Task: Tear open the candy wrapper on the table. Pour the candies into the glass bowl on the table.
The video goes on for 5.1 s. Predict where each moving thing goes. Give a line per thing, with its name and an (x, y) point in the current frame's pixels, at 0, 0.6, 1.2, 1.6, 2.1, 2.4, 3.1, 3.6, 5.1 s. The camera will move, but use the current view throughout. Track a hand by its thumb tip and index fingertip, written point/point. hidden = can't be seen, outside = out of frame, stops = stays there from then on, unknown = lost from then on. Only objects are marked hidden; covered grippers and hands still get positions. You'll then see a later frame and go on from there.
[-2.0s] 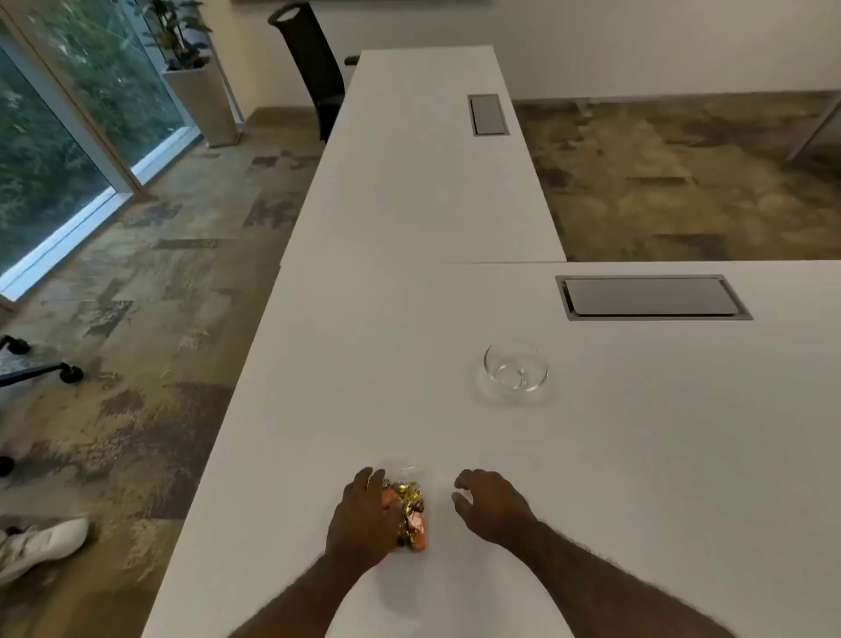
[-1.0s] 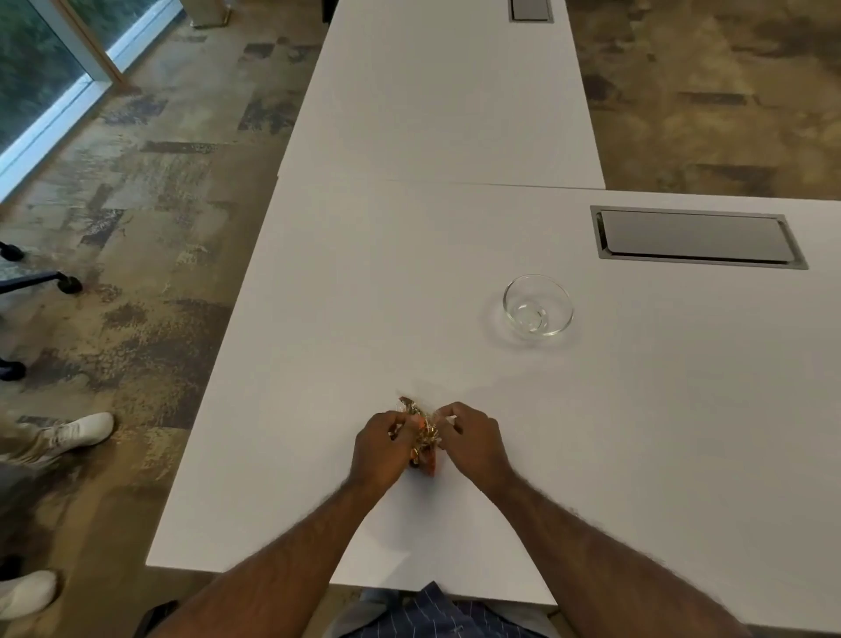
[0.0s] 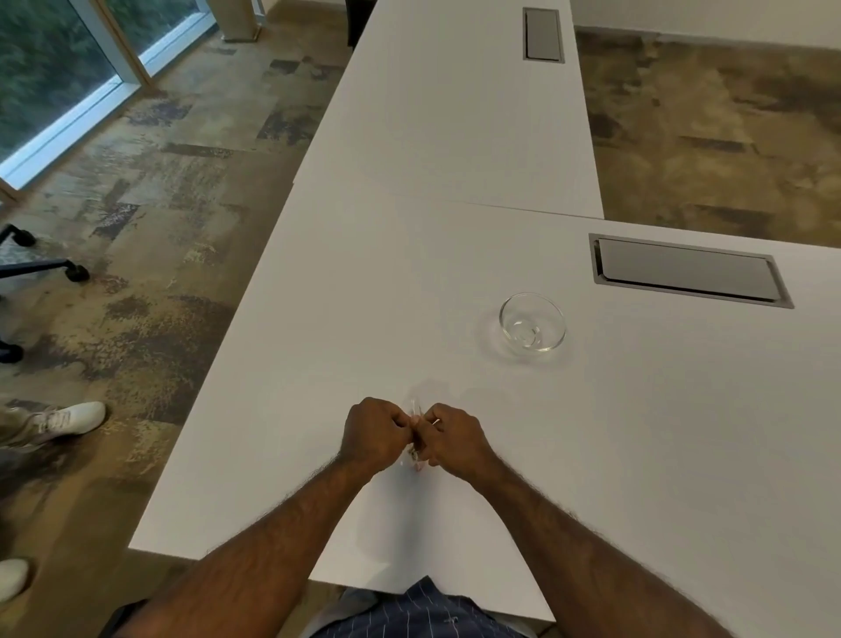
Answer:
clear plastic candy bag: (415, 434) (412, 451) (411, 452) (415, 452) (416, 440) (414, 446) (414, 452) (419, 441) (580, 326)
orange and gold candies: (412, 431) (412, 468) hidden hidden hidden hidden hidden (419, 434) (574, 335)
left hand: (415, 427)/(414, 434) (418, 451)/(409, 453) (422, 452)/(407, 441) (416, 448)/(415, 440) (397, 440)/(404, 449) (411, 443)/(415, 442) (404, 451)/(409, 453) (392, 430)/(394, 437) (510, 312)/(509, 307)
right hand: (416, 416)/(422, 434) (423, 432)/(420, 441) (418, 438)/(418, 448) (424, 433)/(428, 447) (428, 436)/(440, 445) (408, 425)/(421, 443) (427, 439)/(426, 450) (442, 431)/(458, 431) (581, 348)/(566, 340)

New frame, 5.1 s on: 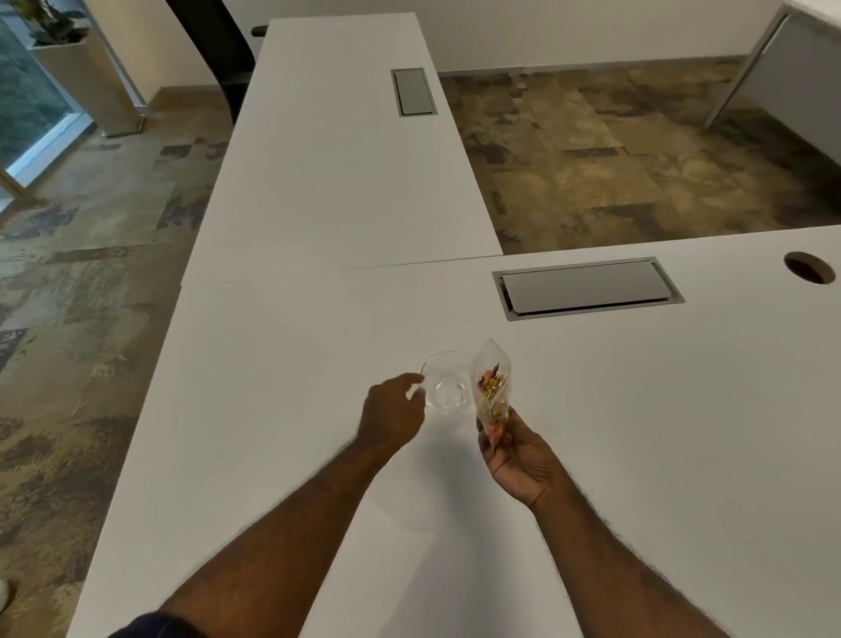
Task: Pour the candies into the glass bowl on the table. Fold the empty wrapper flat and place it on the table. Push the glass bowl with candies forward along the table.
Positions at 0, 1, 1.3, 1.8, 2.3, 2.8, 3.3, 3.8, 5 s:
clear plastic candy bag: (491, 387) (461, 378) (459, 386) (459, 364) (424, 398) (379, 549) (383, 547) (384, 547) (400, 559)
orange and gold candies: (491, 392) (460, 384) (452, 392) stops
left hand: (420, 388)/(420, 380) (438, 407)/(431, 395) (441, 408)/(433, 396) (438, 412)/(428, 392) (396, 406)/(406, 408) (351, 547)/(359, 537) (373, 569)/(355, 523) (393, 594)/(381, 535) (390, 393)/(389, 379)
right hand: (498, 410)/(485, 399) (475, 374)/(471, 375) (474, 368)/(476, 368) (485, 342)/(487, 341) (442, 445)/(451, 439) (405, 574)/(410, 594) (395, 600)/(403, 560) (401, 591)/(397, 530) (495, 386)/(503, 368)

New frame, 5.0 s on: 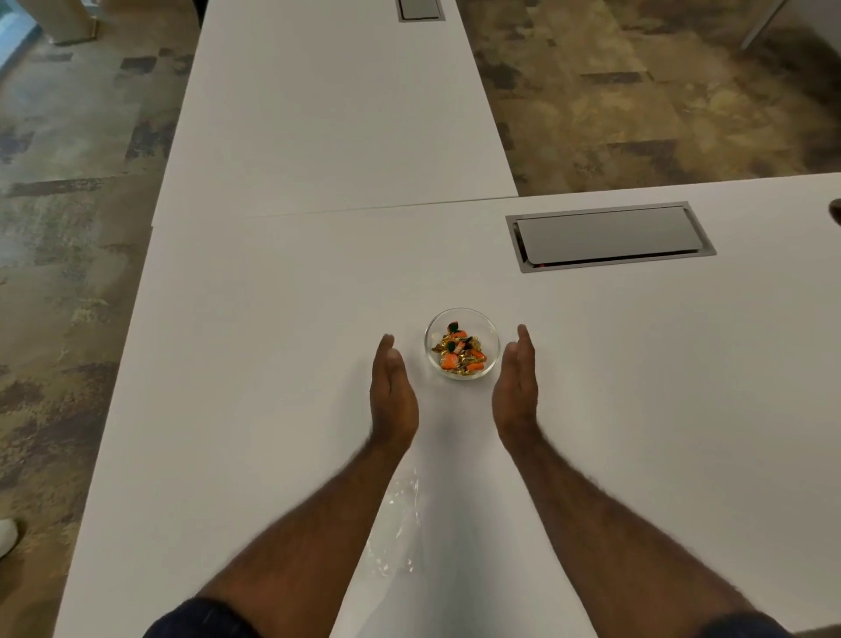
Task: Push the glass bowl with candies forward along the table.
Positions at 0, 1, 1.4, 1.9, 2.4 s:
small glass bowl: (461, 343) (466, 346) (533, 333) (660, 329) (685, 339)
orange and gold candies: (460, 353) (465, 352) (530, 341) (654, 340) (677, 347)
left hand: (393, 356)/(391, 339) (425, 326)/(446, 318) (491, 306)/(512, 302) (628, 298)/(638, 301) (662, 304)/(673, 310)
right hand: (511, 349)/(519, 328) (495, 326)/(482, 314) (564, 315)/(555, 303) (696, 314)/(689, 308) (728, 330)/(714, 323)

